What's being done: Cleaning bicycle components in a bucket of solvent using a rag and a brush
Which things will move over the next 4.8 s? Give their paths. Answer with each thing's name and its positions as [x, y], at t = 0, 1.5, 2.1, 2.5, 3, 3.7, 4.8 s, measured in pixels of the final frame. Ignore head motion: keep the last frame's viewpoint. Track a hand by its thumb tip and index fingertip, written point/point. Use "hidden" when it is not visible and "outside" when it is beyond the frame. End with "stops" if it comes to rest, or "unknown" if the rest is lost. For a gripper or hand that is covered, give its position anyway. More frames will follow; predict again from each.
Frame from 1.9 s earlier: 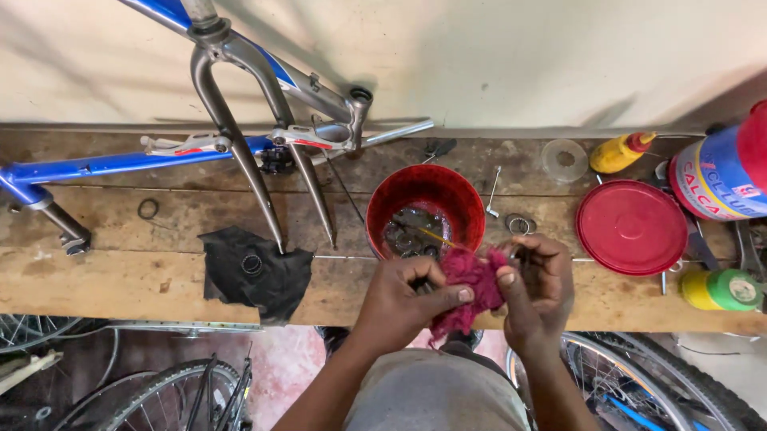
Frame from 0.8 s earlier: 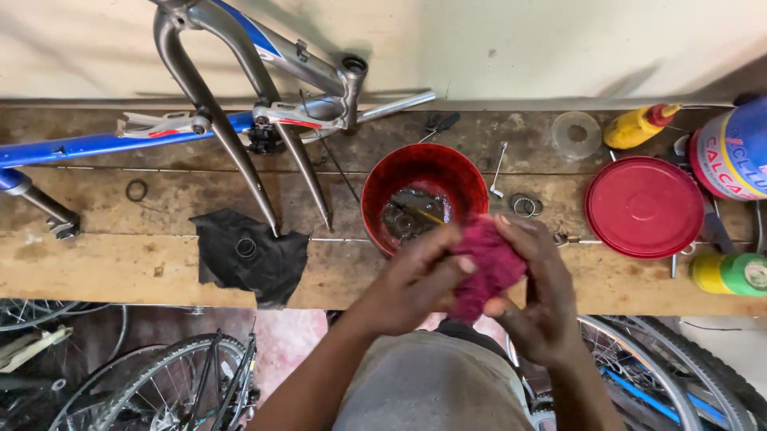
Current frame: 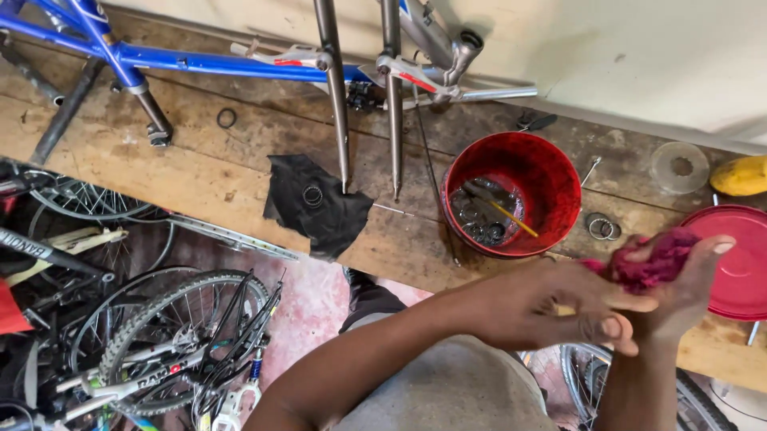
pink rag: [650, 263] [534, 275] stops
red bucket: [512, 195] [519, 207] [506, 199] [521, 216] [526, 223] [525, 225] [506, 208]
yellow-handled brush: [502, 211] [501, 209] [519, 210] hidden hidden [514, 235] [479, 217]
left hand: [616, 332]/[634, 346] [469, 215]/[457, 180] [453, 205]/[444, 178] [470, 229]/[458, 194] [477, 240]/[463, 203] [474, 240]/[458, 204] [449, 223]/[434, 194]
right hand: [677, 250]/[707, 241] [517, 227]/[520, 215] [541, 217]/[551, 216] [532, 250]/[543, 248] [528, 255]/[536, 253] [519, 249]/[518, 242] [488, 216]/[498, 222]

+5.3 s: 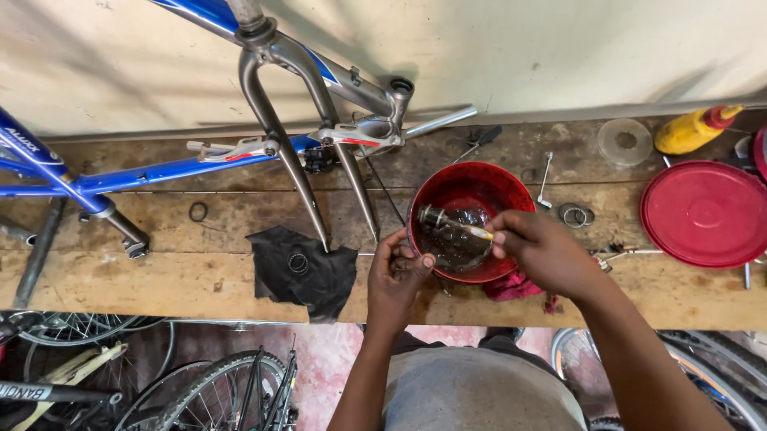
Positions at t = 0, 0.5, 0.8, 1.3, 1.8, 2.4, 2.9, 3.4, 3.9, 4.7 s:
yellow-handled brush: [475, 231] [486, 228] [496, 236] [504, 239] [505, 227] [504, 222] [486, 217] [495, 205] [483, 244] hidden
black and silver bearing rings: [431, 218] [448, 212] [453, 221] [463, 222] [465, 216] [473, 214] [452, 206] [420, 193] [443, 199] [453, 181]
left hand: [431, 256]/[407, 231] [446, 247]/[402, 201] [454, 244]/[450, 193] [454, 228]/[460, 201] [421, 203]/[459, 190] [479, 209]/[468, 188] [468, 201]/[463, 186] [430, 188]/[426, 171] [433, 200]/[447, 177] [448, 183]/[470, 167]
right hand: [499, 236]/[489, 242] [514, 239]/[498, 240] [522, 245]/[511, 246] [533, 251]/[517, 255] [542, 239]/[519, 240] [526, 225]/[519, 221] [489, 219]/[487, 218] [538, 215]/[539, 215] [495, 266]/[494, 252] [489, 237]/[491, 227]

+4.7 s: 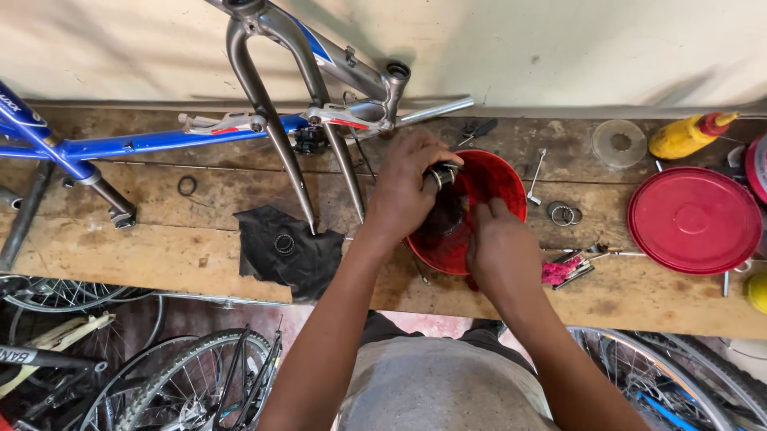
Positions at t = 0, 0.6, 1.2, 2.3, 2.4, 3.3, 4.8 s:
yellow-handled brush: hidden hidden [479, 218] [460, 219] [466, 218] [461, 226] [498, 202]
black and silver bearing rings: [442, 175] [463, 174] [466, 174] [458, 170] [454, 167] [415, 171] [416, 198]
small dark cone nut: hidden hidden hidden hidden hidden [414, 221] [452, 171]
left hand: [438, 176]/[460, 162] [458, 173]/[485, 163] [460, 176]/[487, 164] [449, 169]/[480, 154] [443, 168]/[474, 153] [426, 164]/[426, 155] [408, 205]/[428, 169]
right hand: [476, 233]/[479, 224] [492, 228]/[493, 227] [484, 225]/[496, 223] [470, 220]/[461, 217] [482, 219]/[471, 215] [486, 237]/[473, 226] [535, 232]/[527, 215]

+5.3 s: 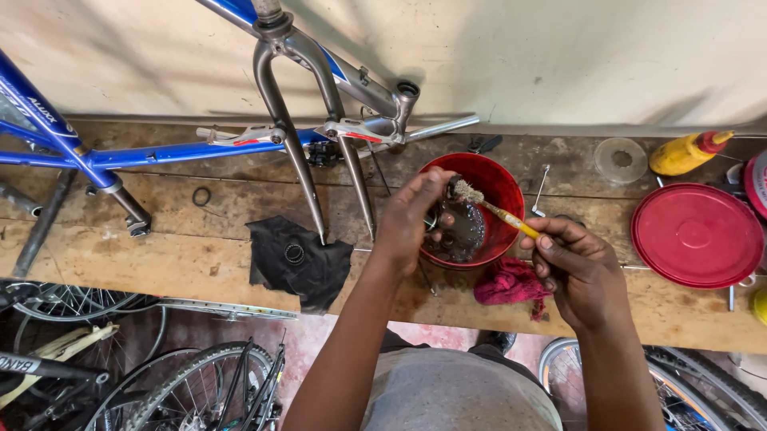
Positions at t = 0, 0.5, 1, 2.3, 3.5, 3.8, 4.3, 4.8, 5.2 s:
yellow-handled brush: [502, 214] [503, 213] [494, 218] [489, 211] [499, 202] [498, 228] [486, 220] [498, 215] [512, 228]
black and silver bearing rings: [431, 215] [434, 216] [431, 215] [435, 198] [439, 196] [446, 195] [442, 199] [444, 206] [447, 212]
small dark cone nut: [454, 188] [459, 179] [455, 180] [459, 185] [470, 181] [470, 184] [466, 183] [470, 190] [473, 195]
left hand: [437, 175]/[453, 173] [442, 178]/[459, 176] [442, 181]/[449, 195] [457, 181]/[461, 194] [464, 185]/[479, 169] [470, 186]/[479, 168] [465, 188]/[475, 169] [471, 195]/[484, 173] [476, 206]/[487, 179]
right hand: [539, 243]/[532, 225] [540, 243]/[533, 220] [532, 250]/[520, 230] [542, 254]/[510, 226] [514, 211]/[513, 209] [499, 235]/[504, 252] [497, 227]/[497, 237] [516, 223]/[509, 225] [528, 229]/[525, 259]

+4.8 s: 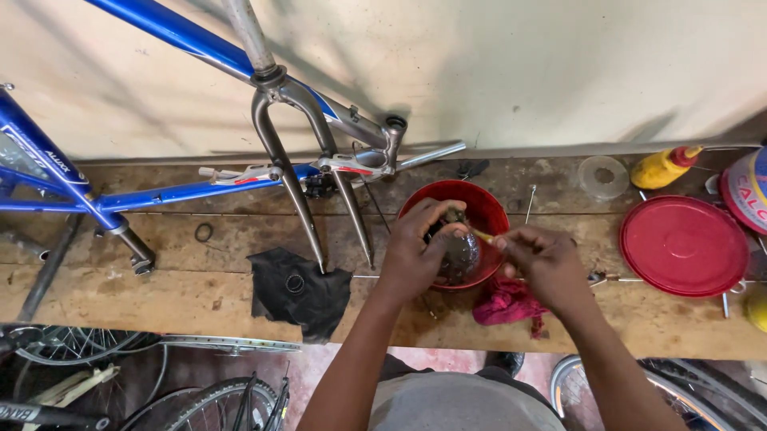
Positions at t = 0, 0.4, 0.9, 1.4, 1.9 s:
yellow-handled brush: [484, 237] [497, 248] [489, 252] [510, 226] [547, 247]
black and silver bearing rings: [430, 231] [433, 237] [420, 231] [458, 260] [421, 232]
small dark cone nut: [453, 215] [456, 220] [439, 214] [480, 250] [535, 258]
left hand: [455, 220]/[465, 199] [460, 230]/[468, 205] [449, 221]/[440, 192] [487, 263]/[487, 228] [441, 224]/[432, 206]
right hand: [502, 244]/[495, 246] [511, 249]/[511, 277] [509, 265]/[502, 281] [490, 253]/[489, 248] [534, 266]/[536, 265]

